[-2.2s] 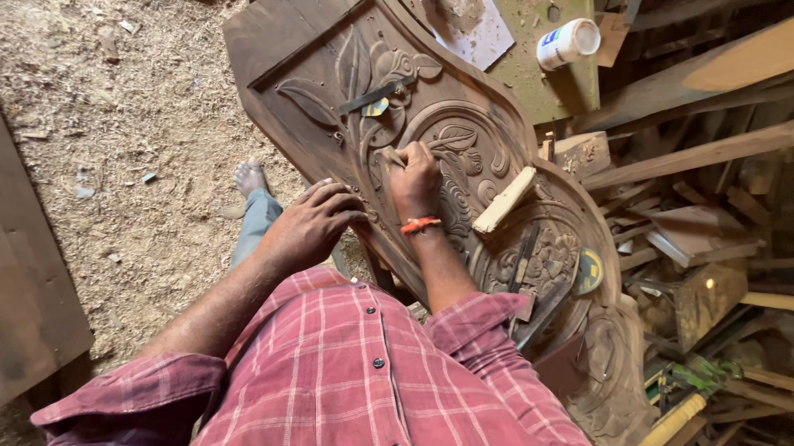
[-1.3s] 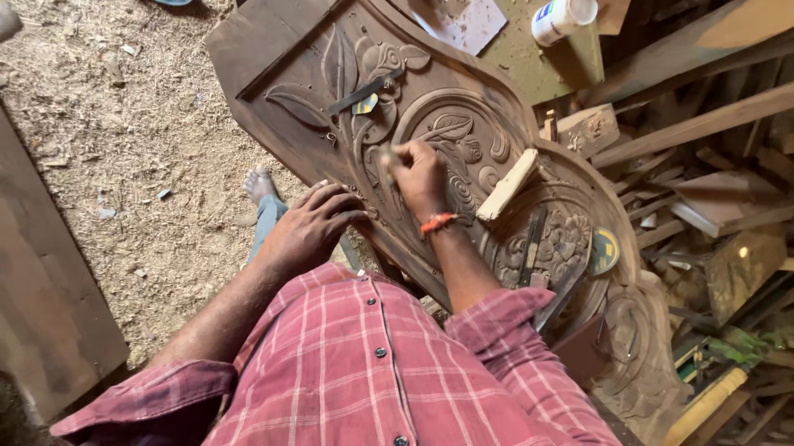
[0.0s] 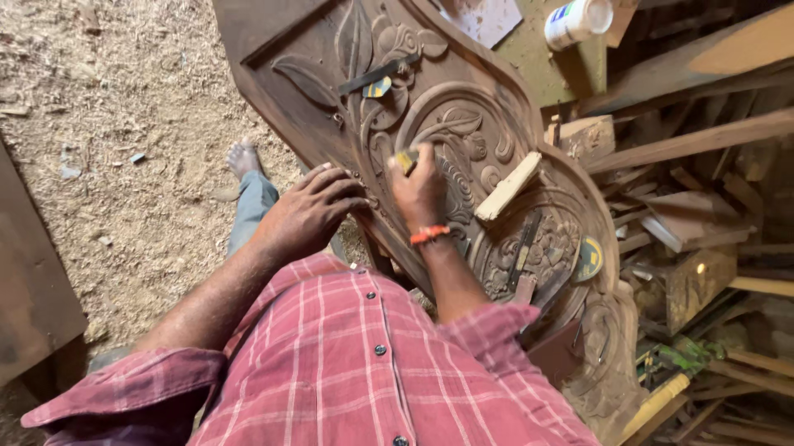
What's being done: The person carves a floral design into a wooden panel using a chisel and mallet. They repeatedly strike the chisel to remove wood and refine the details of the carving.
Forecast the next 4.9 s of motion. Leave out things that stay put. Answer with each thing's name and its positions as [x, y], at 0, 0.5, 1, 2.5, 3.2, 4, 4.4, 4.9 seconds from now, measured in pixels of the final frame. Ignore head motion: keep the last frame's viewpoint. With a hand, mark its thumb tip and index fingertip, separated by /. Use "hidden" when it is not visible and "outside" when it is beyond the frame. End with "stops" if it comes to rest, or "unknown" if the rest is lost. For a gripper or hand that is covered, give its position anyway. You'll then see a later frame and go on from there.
small folded piece of sanding disc: [407, 160] [409, 148] [403, 154] [390, 124] [399, 191] [420, 170] [408, 190] [411, 196]
left hand: [350, 216]/[369, 199] [351, 216]/[370, 199] [347, 214]/[370, 202] [343, 211]/[367, 194] [337, 214]/[362, 191] [335, 215]/[360, 189] [339, 208]/[365, 187] [338, 205]/[373, 191]
right hand: [393, 158]/[412, 150] [395, 149]/[413, 140] [391, 145]/[409, 129] [381, 130]/[399, 120] [387, 187]/[400, 172] [413, 166]/[420, 163] [402, 181]/[413, 183] [403, 181]/[411, 186]

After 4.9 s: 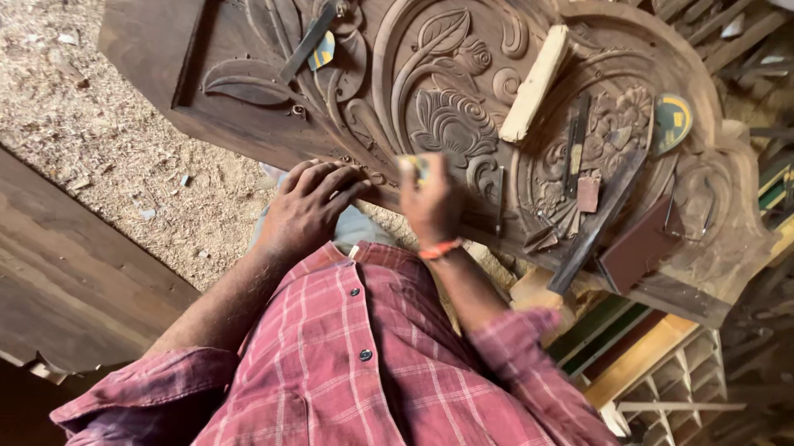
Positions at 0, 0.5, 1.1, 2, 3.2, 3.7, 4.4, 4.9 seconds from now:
small folded piece of sanding disc: [414, 167] [417, 163] [411, 167] [378, 129] [395, 144] [416, 161] [387, 125] [392, 124]
left hand: [339, 202]/[368, 178] [333, 204]/[362, 180] [333, 206]/[355, 179] [327, 200]/[354, 175] [332, 191]/[349, 163] [333, 177]/[354, 149] stops
right hand: [400, 154]/[412, 156] [409, 157]/[420, 155] [402, 148]/[410, 150] [381, 136]/[386, 140] [405, 156]/[415, 158] [415, 150]/[422, 153] [388, 128]/[395, 130] [388, 124]/[394, 124]

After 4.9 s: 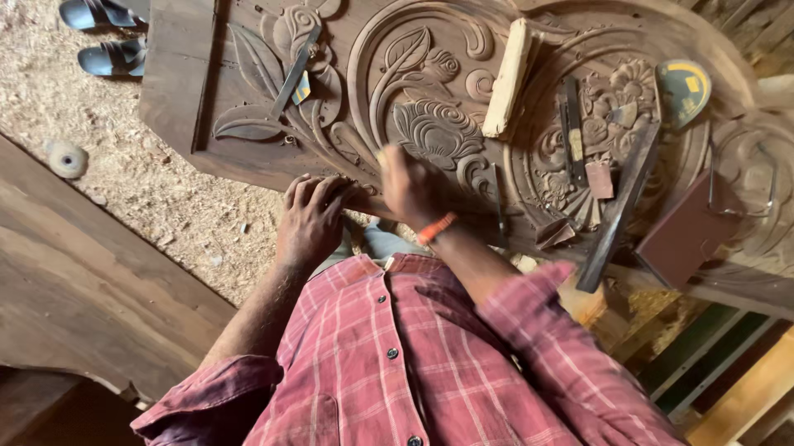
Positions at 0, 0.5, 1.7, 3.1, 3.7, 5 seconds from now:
small folded piece of sanding disc: [383, 156] [404, 208] [381, 191] [331, 169] [330, 173] [278, 145]
left hand: [343, 209]/[356, 183] [395, 225]/[392, 185] [318, 215]/[315, 195] [328, 212]/[325, 190] [324, 212]/[321, 196] [296, 142]/[281, 153]
right hand: [380, 157]/[385, 155] [414, 203]/[408, 200] [373, 199]/[385, 190] [338, 186]/[329, 175] [337, 180]/[331, 167] [409, 167]/[395, 152]

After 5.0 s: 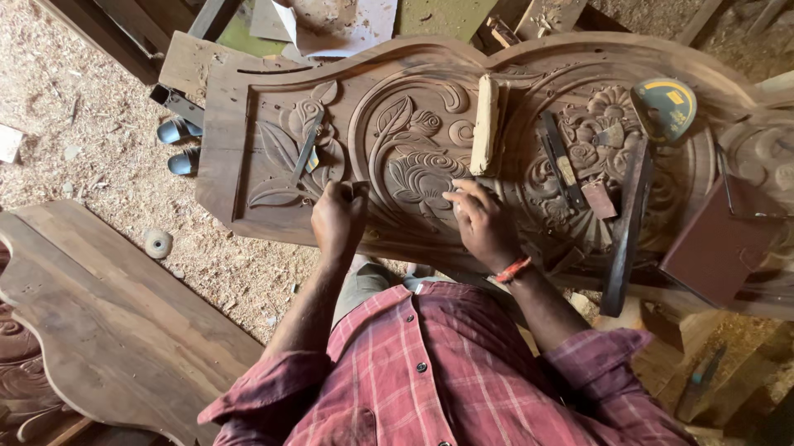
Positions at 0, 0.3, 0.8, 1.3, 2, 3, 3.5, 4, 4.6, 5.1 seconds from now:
small folded piece of sanding disc: [347, 191] [361, 168] hidden hidden hidden hidden hidden hidden hidden [423, 222]
left hand: [362, 187]/[349, 197] [366, 169]/[355, 175] [376, 148]/[365, 156] [379, 150]/[372, 161] [377, 154]/[372, 165] [391, 170]/[380, 179] [391, 153]/[380, 161] [379, 130]/[373, 136] [394, 158]/[383, 167] [416, 211]/[421, 221]
right hand: [464, 205]/[450, 192] [527, 184]/[522, 172] [540, 168]/[533, 160] [543, 166]/[537, 158] [546, 165]/[539, 159] [545, 164]/[540, 158] [549, 171]/[542, 163] [547, 168]/[541, 161] [551, 168]/[545, 163] [463, 241]/[454, 219]

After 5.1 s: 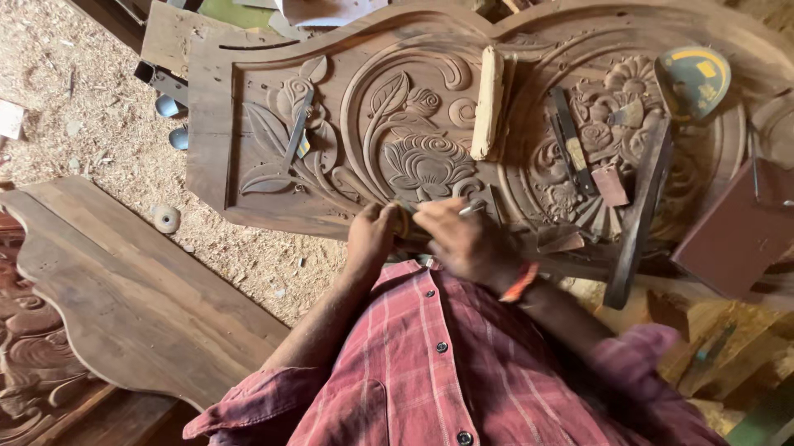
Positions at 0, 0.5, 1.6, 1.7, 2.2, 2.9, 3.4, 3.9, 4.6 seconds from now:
small folded piece of sanding disc: [398, 217] [402, 224] [394, 210] [393, 210] [384, 208] [375, 198] [392, 215] [441, 239] [436, 229]
left hand: [390, 206]/[397, 215] [386, 223]/[388, 228] [340, 227]/[345, 204] [340, 227]/[345, 203] [340, 232]/[343, 210] [342, 232]/[345, 208] [345, 230]/[348, 207] [351, 235]/[360, 210] [351, 253]/[344, 243]
right hand: [432, 240]/[422, 217] [409, 222]/[411, 211] [385, 211]/[387, 202] [380, 206]/[384, 197] [372, 202]/[376, 194] [361, 190]/[368, 181] [384, 215]/[386, 206] [430, 241]/[430, 231] [423, 234]/[431, 217]

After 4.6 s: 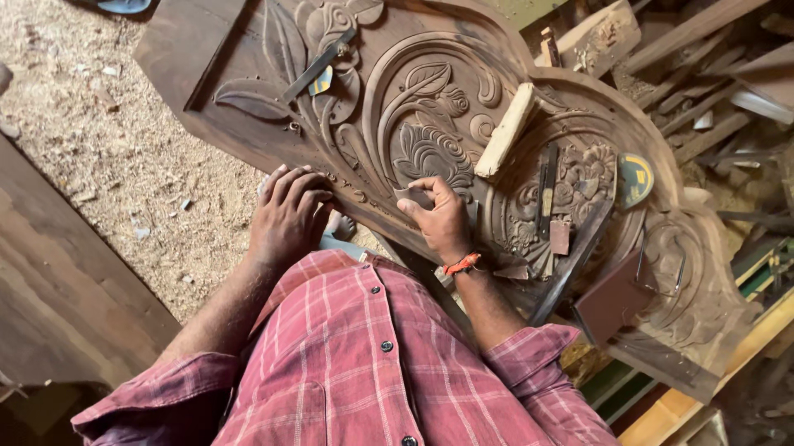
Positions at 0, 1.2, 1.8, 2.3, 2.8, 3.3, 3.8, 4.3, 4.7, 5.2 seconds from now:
small folded piece of sanding disc: [416, 198] [397, 176] [396, 168] [395, 162] [392, 144] [382, 122] [437, 180] [422, 198] [417, 200] [403, 184]
right hand: [402, 201]/[412, 185] [385, 173]/[399, 162] [380, 166]/[397, 155] [378, 152]/[394, 144] [375, 142]/[392, 133] [369, 123]/[384, 110] [424, 186]/[432, 172] [408, 192]/[416, 179] [405, 197]/[411, 189] [397, 184]/[402, 176]

